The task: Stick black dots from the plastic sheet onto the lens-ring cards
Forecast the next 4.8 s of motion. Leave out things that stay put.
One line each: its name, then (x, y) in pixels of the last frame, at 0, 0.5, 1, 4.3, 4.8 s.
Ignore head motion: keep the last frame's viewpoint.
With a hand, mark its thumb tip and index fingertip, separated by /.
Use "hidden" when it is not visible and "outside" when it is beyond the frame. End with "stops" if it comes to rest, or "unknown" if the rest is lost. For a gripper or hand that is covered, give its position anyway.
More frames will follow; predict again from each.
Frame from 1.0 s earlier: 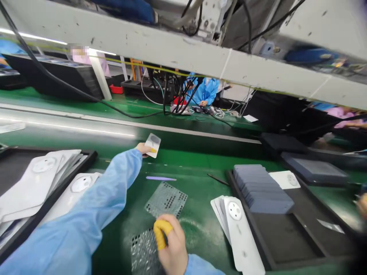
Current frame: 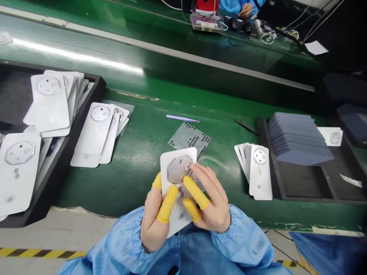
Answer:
right hand: (189, 199)/(184, 182) (186, 200)/(181, 179) (186, 202)/(182, 179) outside unknown

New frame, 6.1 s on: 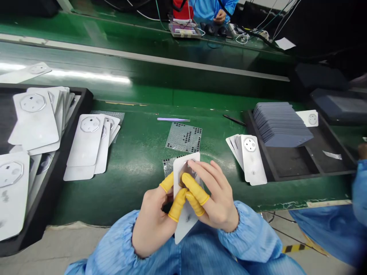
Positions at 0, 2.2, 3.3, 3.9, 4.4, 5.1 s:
clear plastic sheet with rows of black dots: (169, 167) (178, 172) (187, 165) (185, 161) stops
white lens-ring card: (186, 197) hidden (167, 183) (162, 190) (163, 187) (162, 187)
right hand: (192, 198)/(183, 183) (182, 182)/(175, 178) (174, 181)/(170, 181) (173, 181)/(163, 179) (171, 194)/(164, 179) (174, 190)/(169, 172)

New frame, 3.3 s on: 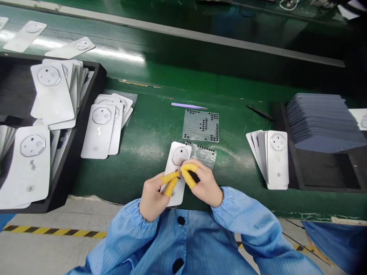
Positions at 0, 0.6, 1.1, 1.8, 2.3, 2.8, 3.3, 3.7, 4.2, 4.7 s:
clear plastic sheet with rows of black dots: (201, 158) (201, 156) (201, 156) (201, 156) (193, 163) (196, 156) (196, 156) (195, 158) (198, 150) (198, 150)
white lens-ring card: (176, 173) (173, 183) (174, 179) (172, 179) (136, 173) (171, 196) (173, 197) (137, 184) (175, 186) (177, 186)
left hand: (176, 181)/(180, 175) (172, 188)/(162, 164) (176, 191)/(165, 167) (175, 171)/(170, 155) (138, 157)/(125, 148) (184, 182)/(186, 179) (183, 184)/(187, 180) (145, 179)/(129, 148) (178, 192)/(175, 163) (179, 192)/(179, 172)
right hand: (184, 173)/(180, 173) (185, 175)/(175, 172) (182, 189)/(176, 172) (185, 183)/(182, 166) (188, 183)/(182, 173) (194, 183)/(187, 175) (188, 179)/(181, 176) (191, 172)/(186, 168) (180, 197)/(172, 181) (182, 194)/(173, 174)

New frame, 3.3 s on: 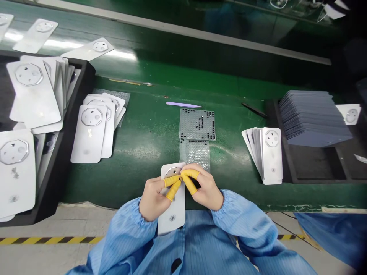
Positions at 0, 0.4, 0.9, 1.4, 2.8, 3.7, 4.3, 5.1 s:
clear plastic sheet with rows of black dots: (195, 157) (192, 158) (195, 149) (195, 149) (195, 149) (195, 149) (195, 149) (191, 157)
white lens-ring card: (171, 199) (134, 187) (175, 187) (177, 187) (186, 196) (187, 194) (196, 194) (273, 156)
left hand: (181, 185)/(185, 180) (142, 181)/(124, 150) (177, 193)/(173, 164) (177, 193)/(177, 173) (186, 191)/(191, 179) (185, 180)/(191, 176) (202, 185)/(198, 182) (170, 167)/(167, 158)
right hand: (186, 179)/(179, 176) (189, 172)/(184, 168) (179, 199)/(170, 182) (181, 195)/(171, 175) (197, 180)/(207, 160) (197, 178)/(206, 158) (207, 180)/(209, 158) (196, 175)/(191, 163)

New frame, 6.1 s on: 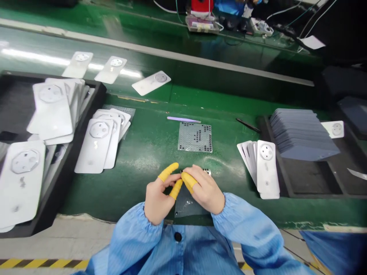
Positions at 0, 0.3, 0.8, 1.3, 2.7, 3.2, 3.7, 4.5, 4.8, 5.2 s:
clear plastic sheet with rows of black dots: (190, 196) (186, 204) (190, 178) (192, 178) (191, 156) (191, 156) (191, 156) (191, 156) (191, 156) (192, 171)
white lens-ring card: (151, 82) (151, 82) (151, 82) hidden (193, 181) (195, 188) (195, 187) (188, 189) (186, 183) (137, 183)
left hand: (179, 186)/(180, 172) (179, 178)/(185, 172) (169, 112)/(167, 109) unknown
right hand: (190, 182)/(181, 181) (191, 172)/(187, 172) (193, 178)/(187, 176) (203, 169)/(200, 165) (201, 199)/(195, 175) (202, 197)/(194, 177) (214, 193)/(202, 176) (201, 191)/(206, 171) (200, 188)/(205, 170) (194, 189)/(188, 180)

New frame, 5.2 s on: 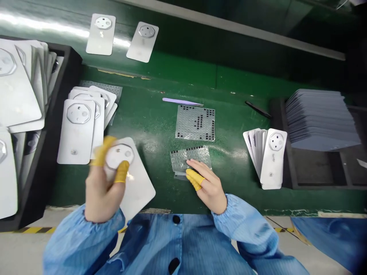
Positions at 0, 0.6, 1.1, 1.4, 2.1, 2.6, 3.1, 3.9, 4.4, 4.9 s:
clear plastic sheet with rows of black dots: (190, 161) (195, 180) (183, 175) (181, 164) (180, 146) (180, 146) (180, 146) (180, 146) (186, 162) (183, 155)
white lens-ring card: (126, 177) (169, 190) (155, 177) (100, 175) (173, 189) (174, 193) (174, 193) (194, 183) (271, 160) (271, 160)
left hand: (137, 166)/(130, 148) (177, 175)/(183, 165) (168, 164)/(165, 155) (117, 162)/(86, 135) (173, 192)/(180, 184) (177, 188)/(178, 177) (181, 180)/(180, 171) (186, 169)/(188, 161) (170, 167)/(166, 150) (174, 174)/(172, 169)
right hand: (192, 180)/(185, 172) (188, 175)/(177, 170) (188, 157)/(183, 154) (191, 158)/(185, 152) (181, 201)/(172, 182) (180, 195)/(168, 172) (187, 171)/(200, 141) (204, 168)/(215, 143) (215, 165)/(214, 149) (187, 170)/(179, 164)

